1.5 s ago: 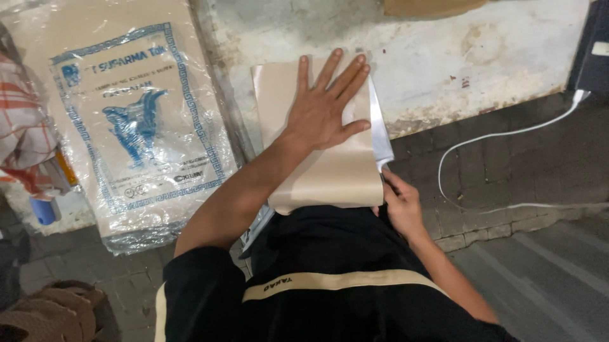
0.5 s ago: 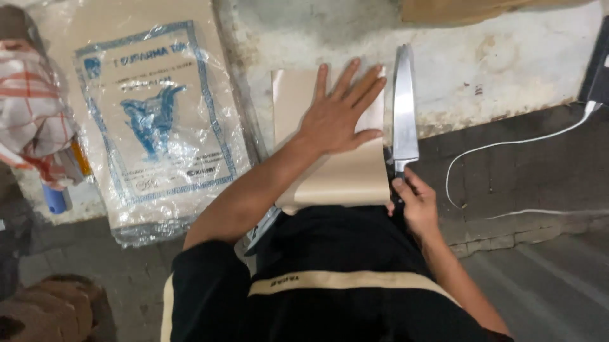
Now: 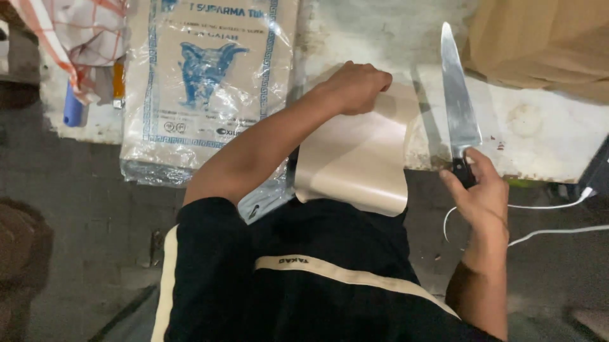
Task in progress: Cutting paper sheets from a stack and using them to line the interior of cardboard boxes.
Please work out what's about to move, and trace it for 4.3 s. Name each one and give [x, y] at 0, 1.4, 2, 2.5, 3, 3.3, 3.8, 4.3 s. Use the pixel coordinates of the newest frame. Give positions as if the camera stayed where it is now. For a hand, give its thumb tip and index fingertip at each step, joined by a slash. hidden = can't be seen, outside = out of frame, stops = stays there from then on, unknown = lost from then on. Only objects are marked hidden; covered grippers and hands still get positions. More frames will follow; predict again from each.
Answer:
black-handled kitchen knife: [460, 119] [444, 128] [444, 132] [451, 139] [440, 119] [446, 112] [451, 101] [451, 101]
brown paper sheet: [357, 147] [356, 69] [358, 74] [362, 71] [367, 9] stops
brown paper sheet: hidden hidden hidden hidden hidden [360, 62] [361, 85] [362, 79]
left hand: [359, 91]/[372, 94] outside [358, 11]/outside outside unknown
right hand: [445, 173]/[466, 150] [431, 180]/[447, 164] [434, 184]/[449, 166] [437, 184]/[453, 165] [434, 166]/[448, 149] [448, 159]/[460, 138] [384, 150]/[380, 140] [412, 123]/[422, 105]

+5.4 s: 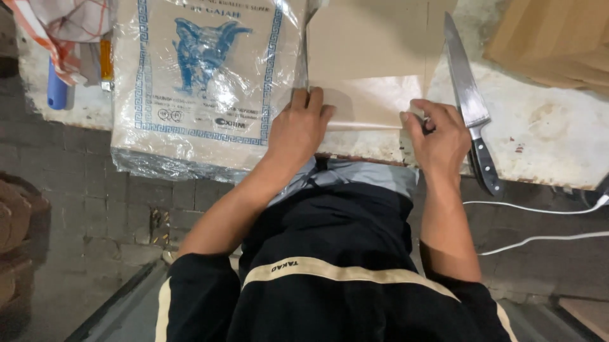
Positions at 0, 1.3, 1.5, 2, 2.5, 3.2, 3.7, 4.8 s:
brown paper sheet: [366, 71] [372, 55] [373, 54] [377, 57] [403, 81] [381, 99] [376, 102] [373, 102]
left hand: [329, 106]/[318, 93] [364, 116]/[363, 90] [361, 118]/[363, 89] [342, 127]/[344, 77] [373, 135]/[373, 100] [330, 132]/[319, 96] [380, 106]/[400, 62] [376, 104]/[396, 57]
right hand: [406, 113]/[416, 102] [372, 108]/[376, 82] [363, 110]/[370, 75] [433, 129]/[444, 94] [391, 147]/[408, 121] [368, 162]/[374, 136] [369, 166]/[368, 137] [397, 139]/[414, 106]

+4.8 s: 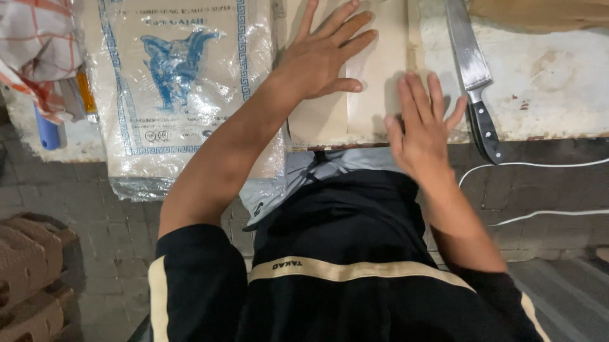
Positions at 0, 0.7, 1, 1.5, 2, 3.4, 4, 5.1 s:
black-handled kitchen knife: [474, 71] [474, 71] [474, 71] [474, 71] [477, 111] [416, 146] [418, 162] [419, 135]
brown paper sheet: [347, 81] [347, 81] [347, 81] [347, 81] [358, 70] [380, 94] [393, 86] [369, 85]
left hand: [362, 87]/[375, 32] [351, 96]/[407, 5] [345, 97]/[410, 2] [353, 94]/outside [362, 131]/[371, 108] [422, 111]/[412, 58] [423, 120]/[417, 64] [413, 111]/[413, 65]
right hand: [389, 119]/[401, 82] [388, 85]/[402, 40] [384, 121]/[401, 83] [452, 150]/[469, 124] [468, 164]/[481, 147] [402, 193]/[396, 184] [401, 200]/[396, 190] [403, 176]/[400, 171]

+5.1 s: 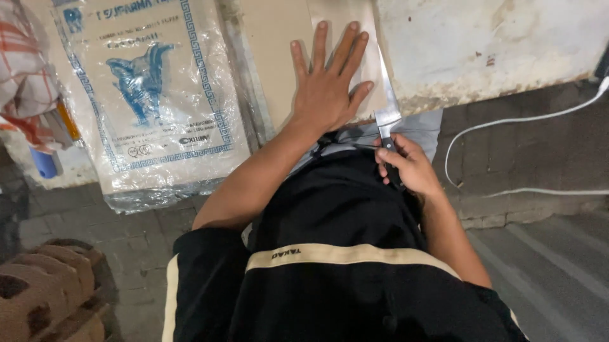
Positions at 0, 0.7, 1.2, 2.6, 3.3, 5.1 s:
black-handled kitchen knife: [386, 106] [384, 109] [386, 110] [393, 134] [410, 102] [368, 25]
brown paper sheet: [300, 66] [301, 63] [300, 67] [311, 87] [313, 90] [212, 163]
small glossy paper strip: hidden hidden hidden hidden [362, 95] [217, 154]
left hand: [374, 83]/[365, 37] [373, 84]/[363, 35] [375, 70]/[370, 17] [383, 106]/[387, 58] [381, 116]/[391, 68] outside
right hand: [379, 150]/[377, 146] [378, 147]/[371, 146] [383, 151]/[376, 152] [380, 166]/[374, 164] [390, 158]/[382, 158] unknown

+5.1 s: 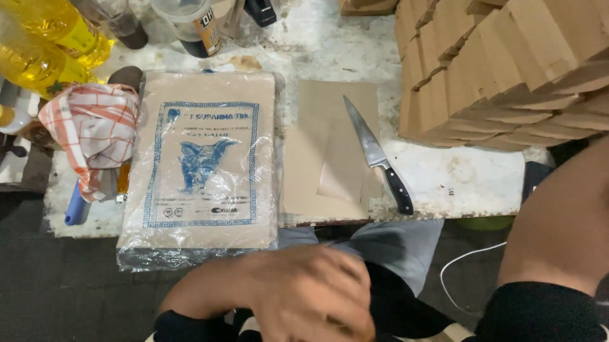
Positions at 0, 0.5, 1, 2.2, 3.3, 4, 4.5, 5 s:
small glossy paper strip: [343, 166] hidden hidden [398, 223] [333, 151] [322, 155] [318, 155] [325, 159]
brown cardboard box with hinged lid: hidden [352, 136] [335, 148] [322, 136] [327, 131] stops
left hand: outside/[397, 331] [348, 194]/[328, 130] [291, 118]/[293, 119] [298, 88]/[287, 89] [297, 146]/[289, 130] [286, 152]/[280, 132] [307, 152]/[284, 140] [293, 106]/[296, 88]

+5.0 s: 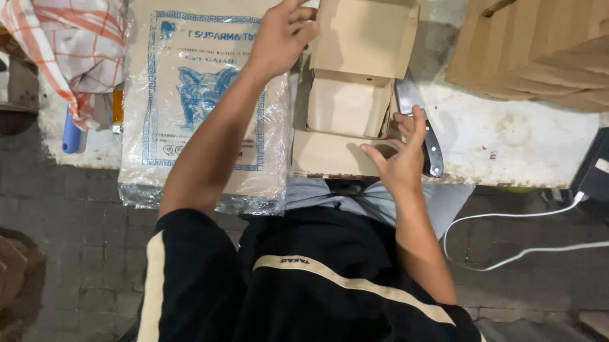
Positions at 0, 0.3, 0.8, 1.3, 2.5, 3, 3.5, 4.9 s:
brown cardboard box with hinged lid: [356, 74] [360, 102] [360, 102] [348, 91] outside outside stops
brown cardboard box with hinged lid: hidden hidden hidden hidden hidden hidden outside [363, 82]
left hand: [314, 25]/outside [302, 104]/[329, 95] [339, 148]/[348, 128] [342, 124]/[360, 104] outside unknown
right hand: [365, 147]/[416, 109] [371, 137]/[429, 105] [383, 147]/[399, 121] [383, 149]/[414, 111] [363, 150]/[361, 142] [364, 147]/[359, 141] [370, 153]/[369, 143] [357, 151]/[402, 97]

